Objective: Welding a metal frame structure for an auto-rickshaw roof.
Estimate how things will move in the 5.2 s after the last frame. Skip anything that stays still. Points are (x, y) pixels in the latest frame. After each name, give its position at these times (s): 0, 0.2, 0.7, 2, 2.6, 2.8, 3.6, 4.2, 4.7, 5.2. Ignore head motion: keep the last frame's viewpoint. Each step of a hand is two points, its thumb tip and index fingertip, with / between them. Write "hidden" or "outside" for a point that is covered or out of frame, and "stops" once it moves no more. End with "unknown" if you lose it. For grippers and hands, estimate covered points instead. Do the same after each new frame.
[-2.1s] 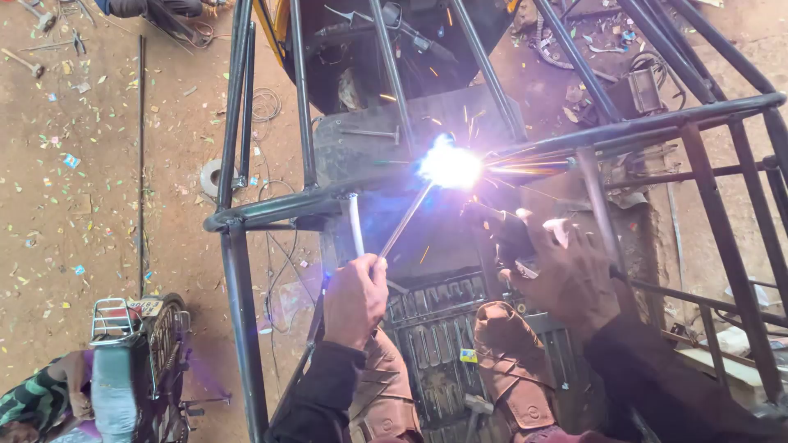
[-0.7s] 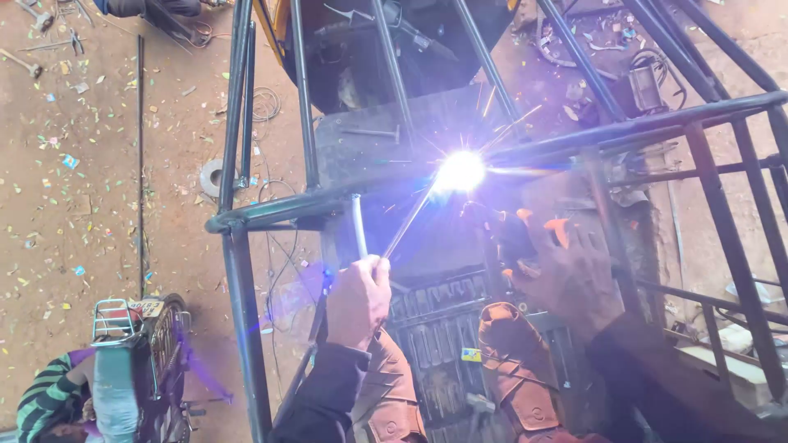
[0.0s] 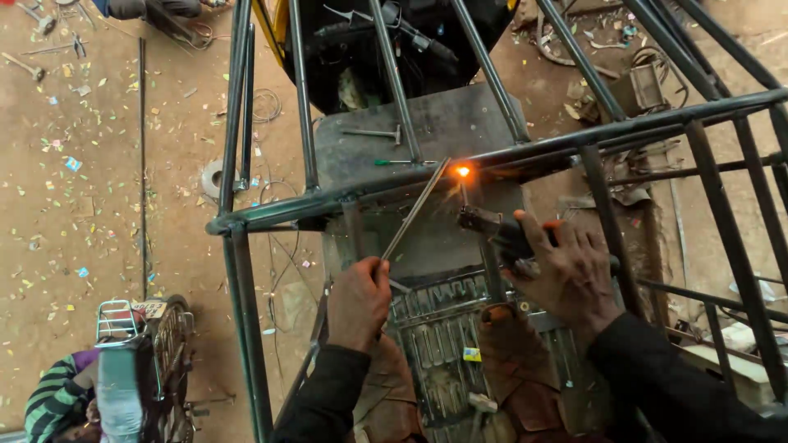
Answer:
black welding electrode holder: (515, 235) (514, 234) (516, 235) (512, 238) (550, 225) (553, 227) (555, 221) (543, 222) stops
bunch of thin welding rods: (410, 217) (410, 216) (398, 238) (411, 217) (413, 214) (418, 214) (420, 212) (420, 213) (421, 212) (413, 224)
right hand: (511, 274)/(521, 210) (509, 274)/(521, 209) (512, 273)/(525, 215) (509, 274)/(519, 213) (534, 262)/(562, 209) (536, 265)/(564, 217) (536, 261)/(573, 204) (528, 261)/(554, 208) (529, 259)/(559, 197) (522, 262)/(553, 199)

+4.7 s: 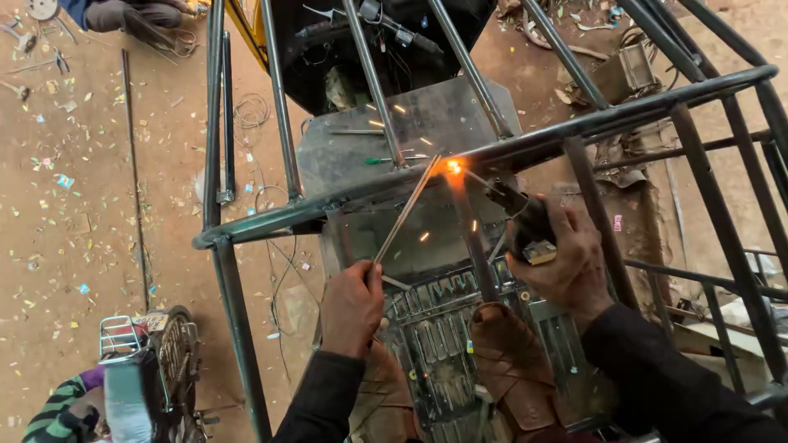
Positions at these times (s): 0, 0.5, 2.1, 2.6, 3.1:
black welding electrode holder: (527, 217) (525, 221) (530, 218) (527, 217) (543, 212)

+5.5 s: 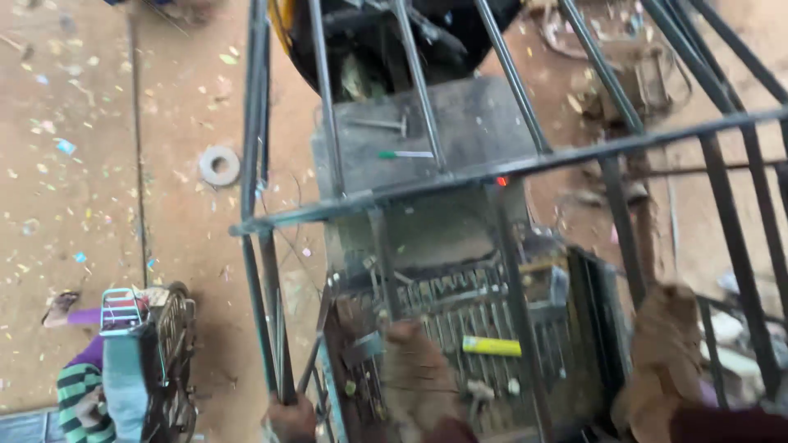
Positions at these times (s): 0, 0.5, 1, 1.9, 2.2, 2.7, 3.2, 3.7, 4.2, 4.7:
black welding electrode holder: hidden hidden (787, 99) (668, 151) (661, 163) (660, 167) (656, 167) (669, 178) (665, 178) (653, 167)
bunch of thin welding rods: (280, 338) (290, 366) (305, 309) (522, 207) (528, 205) (524, 207) (530, 206) (521, 213) (524, 209) (524, 206)
left hand: (297, 394)/(286, 395) (296, 398)/(285, 409) (318, 357)/(299, 377) (505, 242)/(496, 254) (511, 240)/(501, 254) (510, 244)/(502, 261) (517, 245)/(508, 259) (512, 246)/(502, 259) stops

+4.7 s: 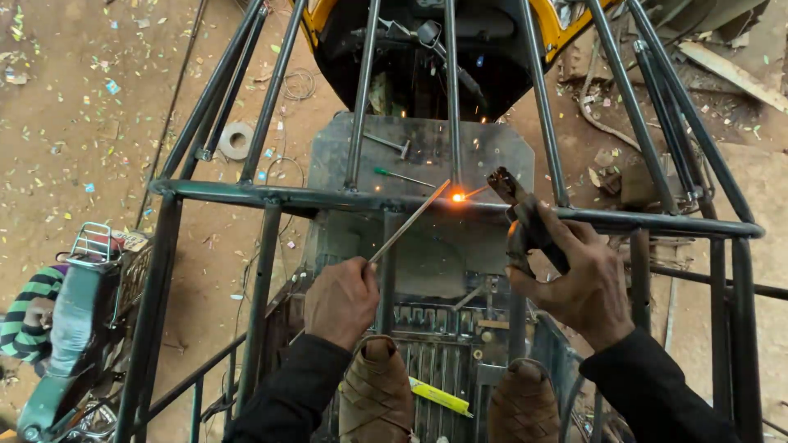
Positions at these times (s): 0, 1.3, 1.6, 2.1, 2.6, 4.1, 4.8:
bunch of thin welding rods: (404, 228) (402, 229) (399, 234) (405, 226) (402, 229) (387, 247) (401, 233)
right hand: (512, 276)/(542, 200) (510, 276)/(538, 199) (510, 271)/(522, 214) (513, 275)/(541, 199) (510, 273)/(531, 204) stops

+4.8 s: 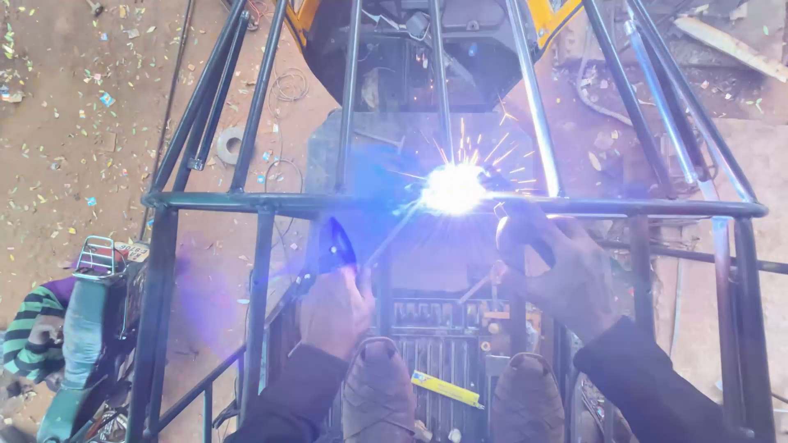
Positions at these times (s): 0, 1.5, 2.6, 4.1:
black welding electrode holder: (520, 226) (530, 211) (618, 206) (561, 274)
bunch of thin welding rods: (394, 234) (396, 234) (404, 209) (455, 241)
left hand: (368, 268)/(361, 280) (367, 269)/(362, 279) (367, 254)/(364, 253) (417, 278)/(414, 278)
right hand: (504, 272)/(522, 197) (511, 264)/(537, 195) (576, 253)/(647, 192) (548, 308)/(562, 258)

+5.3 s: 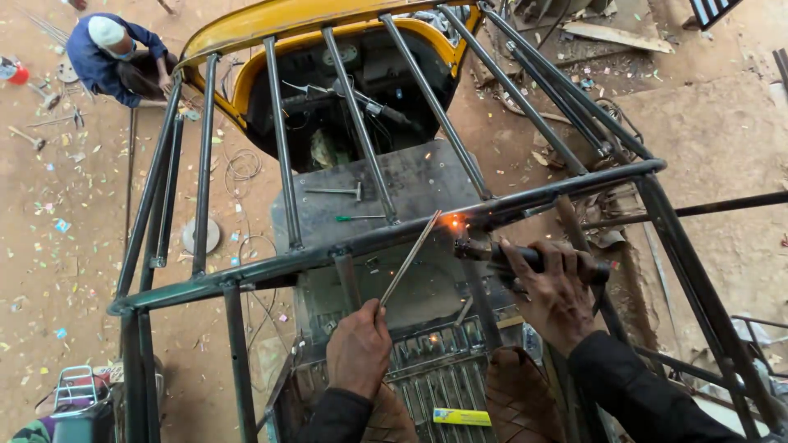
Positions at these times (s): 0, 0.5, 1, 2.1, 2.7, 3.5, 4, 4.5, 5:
black welding electrode holder: (511, 255) (509, 259) (506, 265) (509, 263) (503, 260) (507, 262) (498, 260) (499, 259) (504, 240)
right hand: (513, 292)/(505, 242) (512, 294)/(507, 245) (511, 299)/(502, 252) (511, 291)/(501, 246) (512, 290)/(496, 247) (513, 293)/(495, 251) (511, 292)/(491, 249) (504, 290)/(491, 246) (509, 285)/(517, 218)

